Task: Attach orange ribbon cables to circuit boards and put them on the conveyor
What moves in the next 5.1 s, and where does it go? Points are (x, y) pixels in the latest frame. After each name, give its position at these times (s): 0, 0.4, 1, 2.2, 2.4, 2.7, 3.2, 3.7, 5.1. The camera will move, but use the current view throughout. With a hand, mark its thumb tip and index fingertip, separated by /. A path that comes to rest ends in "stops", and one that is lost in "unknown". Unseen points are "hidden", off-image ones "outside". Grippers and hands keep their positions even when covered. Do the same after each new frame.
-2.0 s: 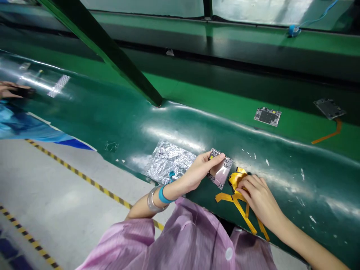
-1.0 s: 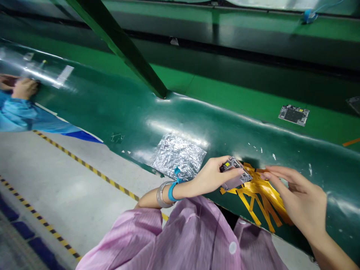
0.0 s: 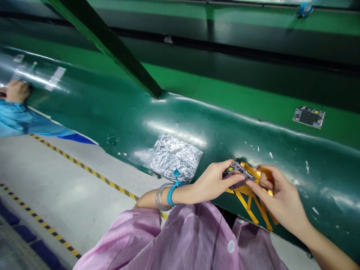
small circuit board: (239, 174) (242, 178) (238, 181) (238, 182) (238, 183) (254, 159) (330, 102) stops
small circuit board: (309, 117) (309, 117) (309, 117) (309, 117) (309, 117) (309, 117) outside (283, 188) (207, 167)
orange ribbon cable: (260, 180) (263, 185) (259, 183) (263, 185) (266, 183) (275, 156) (348, 126) (348, 126) hidden
left hand: (245, 177)/(241, 178) (247, 180)/(240, 186) (249, 178)/(240, 182) (253, 181)/(237, 183) (248, 169)/(238, 182) (237, 156)/(237, 156) (243, 162)/(238, 156) (265, 187)/(262, 159) (220, 154)/(217, 161)
right hand: (254, 177)/(256, 173) (256, 182)/(251, 179) (261, 179)/(261, 190) (260, 183)/(254, 185) (265, 174)/(253, 170) (258, 156)/(257, 156) outside (269, 179)/(273, 171) (242, 192)/(241, 191)

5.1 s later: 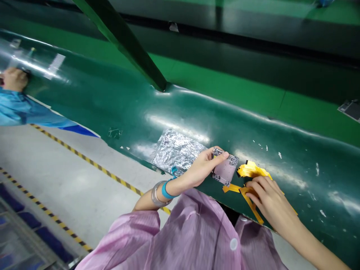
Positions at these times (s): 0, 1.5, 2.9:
small circuit board: (225, 168) (240, 184) (241, 184)
orange ribbon cable: (249, 197) (276, 189) (272, 193)
left hand: (230, 153)/(225, 160) (252, 187)/(246, 184) (253, 188)/(243, 185)
right hand: (248, 192)/(247, 191) (262, 189)/(262, 192) (259, 189)/(255, 192)

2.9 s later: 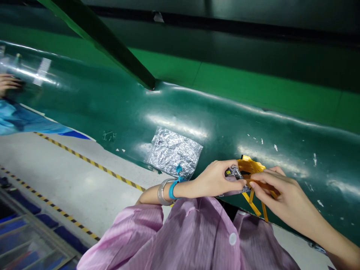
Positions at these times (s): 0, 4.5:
orange ribbon cable: (265, 187) outside
left hand: (247, 183)/(237, 181) (192, 154)/(193, 145)
right hand: (252, 184)/(249, 187) (295, 201)/(293, 185)

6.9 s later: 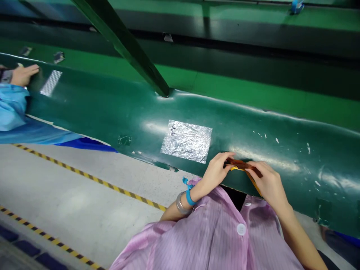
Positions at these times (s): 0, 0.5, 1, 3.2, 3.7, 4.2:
bunch of orange ribbon cables: (243, 166) (275, 166) (263, 171) (255, 160) (250, 160) (245, 159)
left hand: (233, 164)/(236, 154) (236, 171)/(235, 171) (244, 162)/(241, 162) unknown
right hand: (249, 167)/(246, 166) (274, 170)/(276, 169) (280, 189)/(277, 188) (256, 164)/(257, 160) (247, 163)/(250, 162) (248, 164)/(247, 162)

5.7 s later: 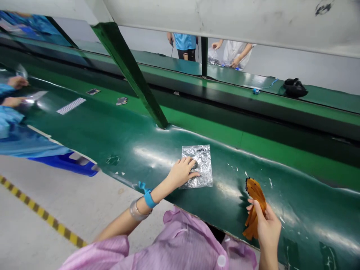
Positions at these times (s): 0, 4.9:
small circuit board: (121, 100) (188, 118)
bunch of orange ribbon cables: (255, 205) (276, 207)
silver anti-static bag: (197, 166) (165, 151)
left hand: (196, 171)/(196, 166) (198, 126)/(198, 121)
right hand: (255, 202)/(251, 201) (222, 182)/(218, 176)

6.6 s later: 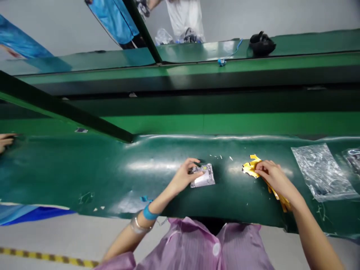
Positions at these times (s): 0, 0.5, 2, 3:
small circuit board: (202, 175) (207, 178) (204, 182) (210, 184)
orange ribbon cable: (267, 178) (277, 169) (237, 197) (229, 198)
left hand: (202, 172)/(198, 163) (211, 180)/(212, 173) (216, 177)/(213, 181) (213, 195)/(213, 179)
right hand: (254, 167)/(257, 172) (278, 177)/(275, 166) (232, 181)/(231, 182) (222, 186)/(224, 189)

